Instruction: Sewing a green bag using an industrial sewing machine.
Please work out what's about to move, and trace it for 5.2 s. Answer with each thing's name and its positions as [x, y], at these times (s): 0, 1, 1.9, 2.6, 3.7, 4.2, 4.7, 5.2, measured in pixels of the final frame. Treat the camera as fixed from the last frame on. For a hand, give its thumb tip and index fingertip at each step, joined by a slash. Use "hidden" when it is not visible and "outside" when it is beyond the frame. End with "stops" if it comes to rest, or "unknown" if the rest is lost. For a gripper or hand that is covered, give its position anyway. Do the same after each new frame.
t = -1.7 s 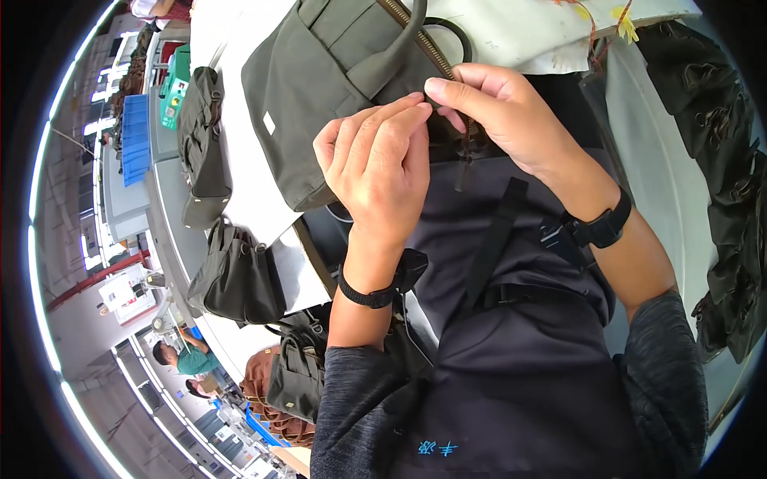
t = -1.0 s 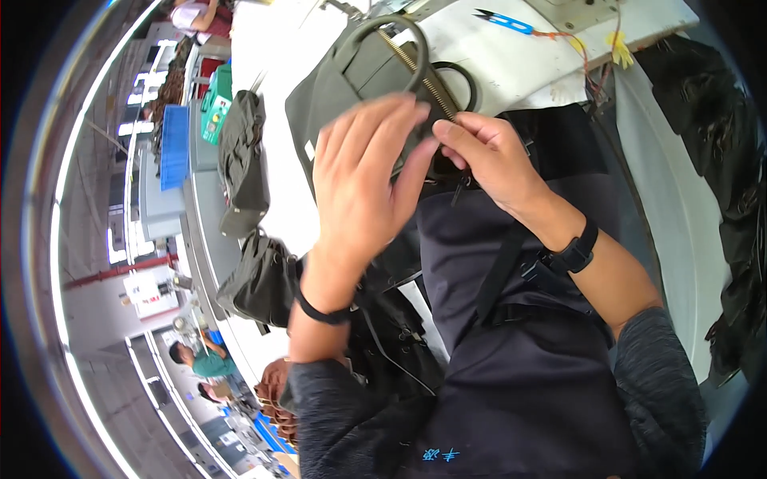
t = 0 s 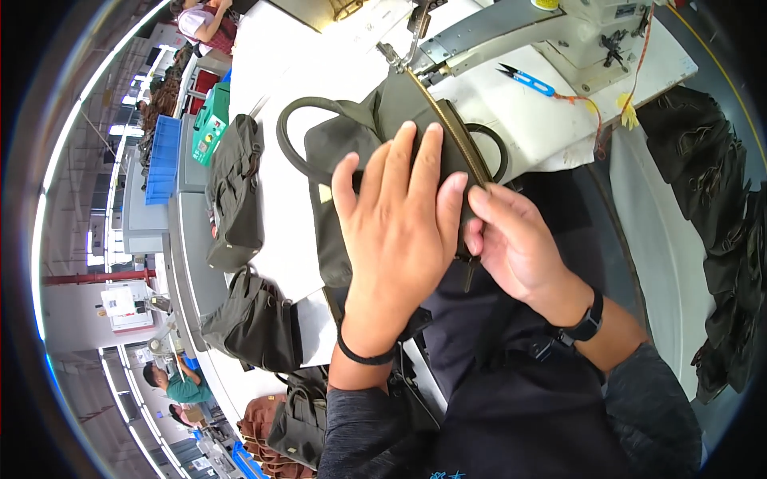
olive green zippered bag: [386, 162] [355, 134] [352, 122] [344, 115] [333, 104] [330, 100] [329, 104] [356, 126]
left hand: [450, 172]/[437, 127] [428, 125]/[409, 89] [410, 115]/[408, 92] [420, 134]/[402, 94] [397, 97]/[398, 88] [392, 89]/[393, 80] [394, 86]/[395, 78] [370, 68]/[366, 50]
right hand: [475, 184]/[469, 208] [454, 138]/[456, 163] [431, 110]/[427, 131] [414, 90]/[415, 114] [415, 81]/[410, 101] [421, 91]/[427, 109] [426, 92]/[436, 108] [425, 118]/[427, 87]

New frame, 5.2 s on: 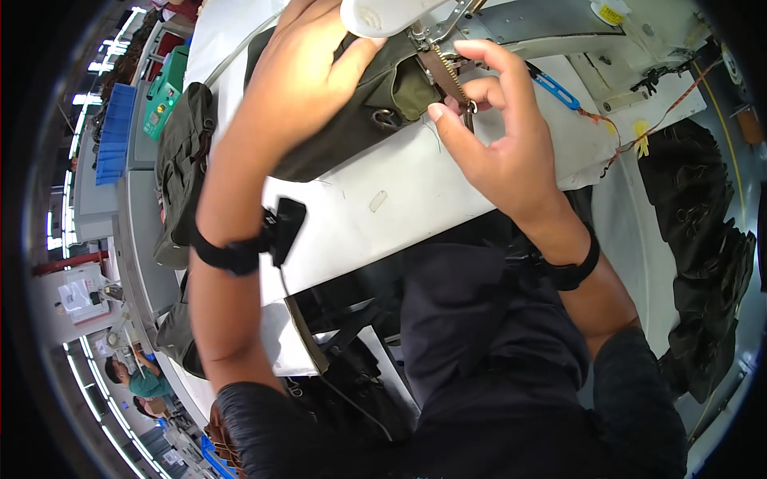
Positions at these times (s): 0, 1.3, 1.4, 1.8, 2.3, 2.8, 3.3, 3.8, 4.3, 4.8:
olive green zippered bag: [342, 114] [418, 203] [423, 202] [424, 203] [426, 211] [423, 196] [431, 187] [425, 181] [416, 187] [431, 172]
left hand: [372, 36]/[370, 12] [408, 64]/[412, 64] [403, 70]/[405, 62] [402, 86]/[394, 82] [398, 101]/[377, 80] [415, 93]/[383, 53] [444, 79]/[432, 16] [415, 86]/[391, 76] [401, 74]/[389, 66] [398, 85]/[384, 64]
right hand: [437, 115]/[448, 75] [479, 62]/[466, 38] [490, 58]/[465, 34] [481, 112]/[451, 90] [474, 112]/[439, 96] [467, 92]/[442, 90] [473, 77]/[495, 39] [470, 63]/[463, 31] [447, 51]/[445, 33] [456, 37]/[468, 38]

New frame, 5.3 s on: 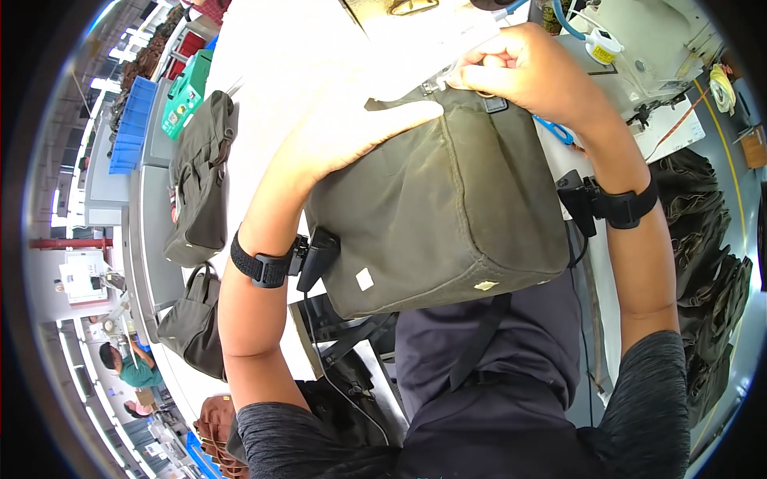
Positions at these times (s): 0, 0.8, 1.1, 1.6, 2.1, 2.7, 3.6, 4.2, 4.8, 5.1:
olive green zippered bag: [437, 201] [441, 200] [437, 201] [436, 199] [438, 199] [392, 191] [343, 130] [341, 129] [345, 134] [340, 148]
left hand: [432, 113]/[419, 74] [426, 114]/[426, 57] [420, 119]/[412, 66] [417, 114]/[412, 65] [404, 117]/[419, 73] [357, 246]/[374, 133] [414, 165]/[429, 109] [435, 172]/[436, 109] [429, 175]/[434, 109] [428, 176]/[436, 110]
right hand: [460, 78]/[461, 76] [461, 77]/[457, 74] [462, 78]/[461, 82] [462, 76]/[462, 81] [456, 74]/[454, 77] [465, 141]/[468, 133] [445, 167]/[435, 146] [453, 67]/[464, 55] [446, 165]/[438, 139] [455, 154]/[438, 133]

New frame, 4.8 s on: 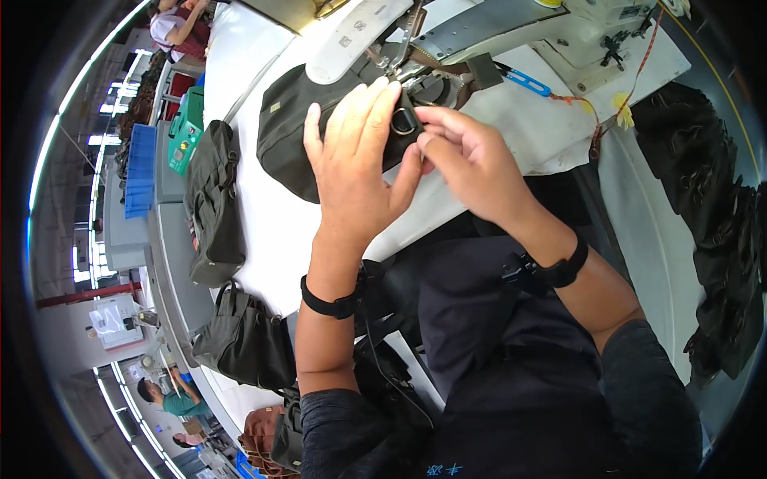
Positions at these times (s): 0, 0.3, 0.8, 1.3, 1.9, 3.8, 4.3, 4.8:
olive green zippered bag: [326, 129] [323, 142] [327, 130] [327, 127] [321, 126] [330, 132] [338, 128] [342, 128]
left hand: [412, 150]/[398, 89] [409, 150]/[400, 89] [409, 137]/[384, 94] [400, 113]/[377, 84] [369, 136]/[368, 109] [388, 113]/[378, 104] [393, 98]/[379, 99] [392, 99]/[381, 101]
right hand: [424, 137]/[414, 116] [428, 125]/[412, 110] [424, 115]/[405, 100] [427, 127]/[425, 107] [407, 122]/[400, 117] [408, 110]/[397, 102] [412, 104]/[398, 99] [417, 103]/[403, 95]

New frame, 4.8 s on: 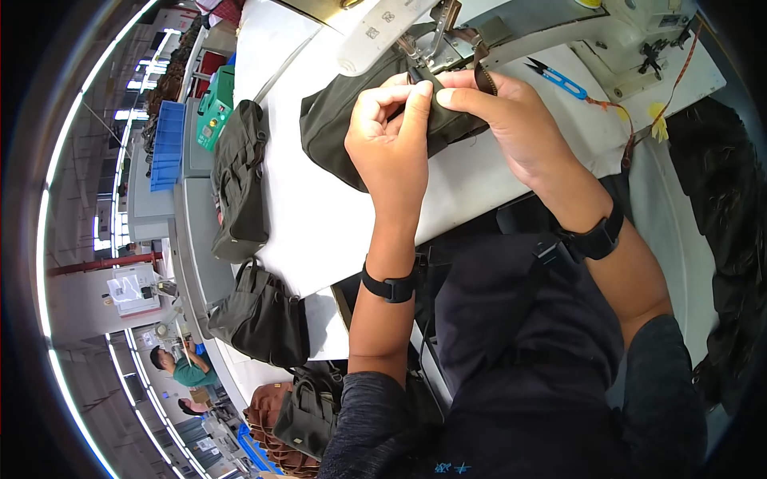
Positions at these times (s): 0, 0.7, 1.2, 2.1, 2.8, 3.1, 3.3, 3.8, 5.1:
olive green zippered bag: [372, 117] [373, 118] [376, 108] [384, 94] [363, 104] [352, 94] stops
left hand: [424, 90]/[413, 92] [437, 89]/[418, 87] [416, 78]/[404, 74] [436, 147]/[416, 103] [431, 137]/[433, 90] [429, 125]/[426, 78] [430, 128]/[432, 81] [415, 130]/[426, 81] [418, 135]/[437, 89]
right hand: [449, 96]/[436, 87] [456, 93]/[440, 83] [450, 91]/[437, 89] [447, 121]/[462, 132] [461, 91]/[447, 102] [452, 76]/[447, 94] [458, 62]/[470, 93] [473, 45]/[487, 60] [456, 46]/[453, 38]

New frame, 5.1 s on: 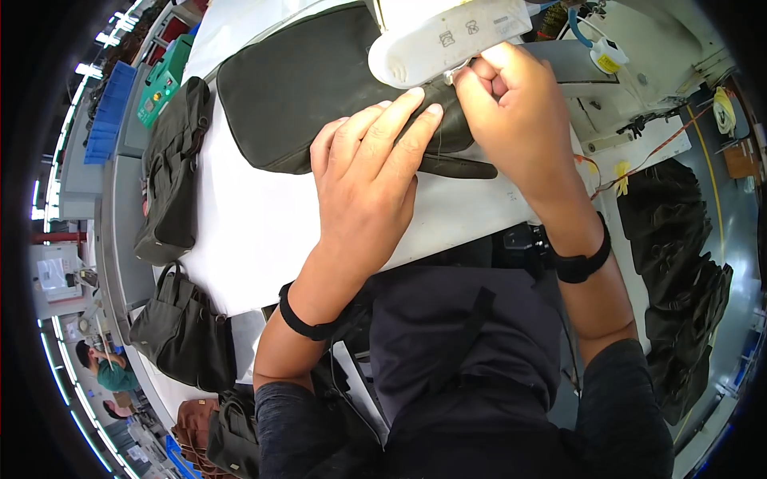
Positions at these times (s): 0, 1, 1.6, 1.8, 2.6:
left hand: [393, 160]/[432, 115] [380, 158]/[426, 107] [376, 158]/[421, 105] stops
right hand: [465, 72]/[464, 62] [461, 72]/[454, 72] stops

